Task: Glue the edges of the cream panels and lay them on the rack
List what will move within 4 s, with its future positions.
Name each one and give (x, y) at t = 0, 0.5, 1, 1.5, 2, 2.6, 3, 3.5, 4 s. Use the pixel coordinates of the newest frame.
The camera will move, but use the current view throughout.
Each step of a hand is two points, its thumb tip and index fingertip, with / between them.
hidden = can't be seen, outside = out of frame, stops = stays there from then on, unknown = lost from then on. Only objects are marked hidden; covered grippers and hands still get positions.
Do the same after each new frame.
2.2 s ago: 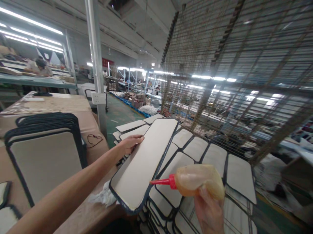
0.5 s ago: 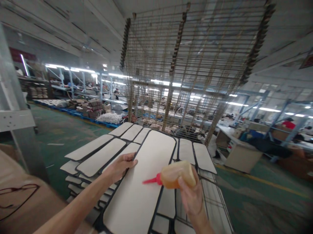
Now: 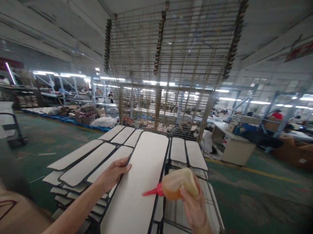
glue bottle with red nozzle: (178, 184) (182, 179) (212, 170) (289, 209) (276, 199) (255, 187) (249, 184) (246, 183) (244, 182)
cream panel with dark edging: (140, 180) (153, 181) (151, 171) (180, 197) (176, 196) (180, 198) (179, 199) (181, 200) (182, 199)
left hand: (136, 169)/(138, 161) (149, 170)/(149, 162) (145, 162)/(144, 158) (178, 188)/(177, 184) (166, 186)/(164, 175) (167, 191)/(170, 180) (160, 224)/(156, 230) (170, 224)/(165, 227) (171, 223)/(166, 232)
right hand: (182, 181)/(188, 169) (187, 178)/(193, 164) (219, 174)/(219, 165) (296, 207)/(283, 202) (280, 199)/(271, 190) (260, 188)/(250, 181) (255, 185)/(246, 178) (252, 184)/(242, 177) (249, 182)/(241, 175)

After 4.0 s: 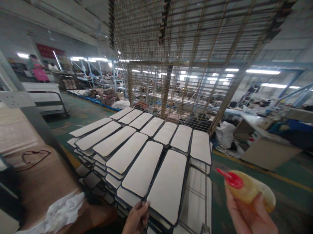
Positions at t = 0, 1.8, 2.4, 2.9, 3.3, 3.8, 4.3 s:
glue bottle with red nozzle: (248, 190) hidden hidden (145, 137) (129, 139) (148, 156) (154, 161)
cream panel with dark edging: (168, 185) hidden hidden hidden (156, 196) stops
cream panel with dark edging: hidden outside outside outside (16, 193) (31, 206) (23, 218)
left hand: (151, 201)/(146, 206) outside outside outside (50, 171)/(62, 177) (62, 204)/(71, 214) (59, 211)/(71, 219)

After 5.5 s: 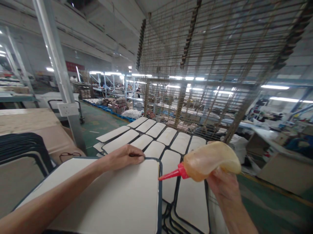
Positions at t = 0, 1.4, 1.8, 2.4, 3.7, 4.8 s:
glue bottle with red nozzle: (209, 161) (215, 172) (208, 164) (199, 156) (188, 159) (185, 169)
cream panel with dark edging: (103, 198) (113, 193) (122, 187) (124, 186) (127, 184) (130, 172)
left hand: (146, 159)/(142, 166) (137, 150)/(134, 154) (138, 148)/(134, 149) (133, 150)/(131, 151) (139, 138)/(135, 141) (132, 135)/(134, 137)
right hand: (213, 164)/(215, 142) (216, 175)/(220, 156) unknown

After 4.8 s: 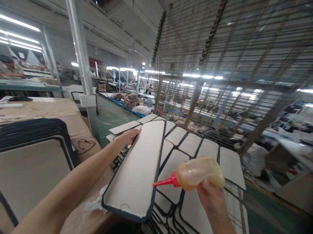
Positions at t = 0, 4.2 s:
glue bottle with red nozzle: (198, 174) (175, 166)
cream panel with dark edging: (138, 166) (158, 146)
left hand: (143, 131)/(145, 133) (137, 148)/(140, 146)
right hand: (202, 176)/(203, 158) (182, 165)/(178, 162)

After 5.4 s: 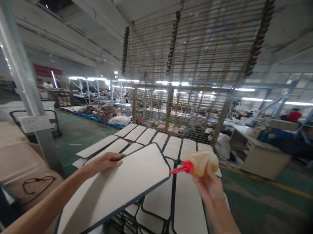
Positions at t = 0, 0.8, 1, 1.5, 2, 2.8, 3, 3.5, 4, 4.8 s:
glue bottle with red nozzle: (202, 164) (205, 162) (207, 164) (209, 163) (210, 168) (208, 168) (206, 169) (202, 174) (207, 177) (199, 186)
cream panel with dark edging: (120, 185) (113, 194) (115, 193) (118, 188) (126, 184) (132, 186) (132, 187) (139, 187) (143, 192) (143, 176)
left hand: (121, 160)/(123, 156) (119, 169)/(127, 162) (116, 159)/(122, 154) (119, 168)/(125, 161) (124, 166)/(129, 162) (131, 168)/(135, 164) (132, 167)/(136, 164) (135, 165)/(138, 162) (140, 165)/(141, 164) (140, 157)/(140, 157)
right hand: (208, 162)/(202, 159) (209, 163)/(210, 150) (210, 165)/(211, 151) (212, 165)/(213, 153) (212, 168)/(220, 161) (210, 167)/(216, 160) (207, 169)/(214, 161) (204, 174)/(210, 165) (210, 176)/(214, 165) (202, 187)/(205, 172)

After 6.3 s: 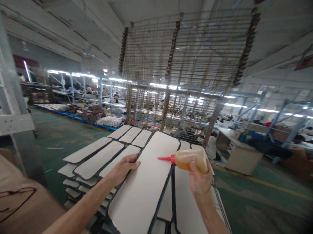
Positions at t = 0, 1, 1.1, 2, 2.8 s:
glue bottle with red nozzle: (190, 160) (195, 152) (194, 153) hidden (283, 197)
cream panel with dark edging: (144, 180) (152, 176) (152, 176) (146, 170) (208, 196)
left hand: (143, 163)/(145, 159) (148, 163)/(151, 155) (148, 163)/(151, 155) (142, 165)/(139, 160) (202, 187)/(194, 169)
right hand: (191, 162)/(200, 155) (195, 156)/(205, 149) (193, 157)/(203, 150) unknown

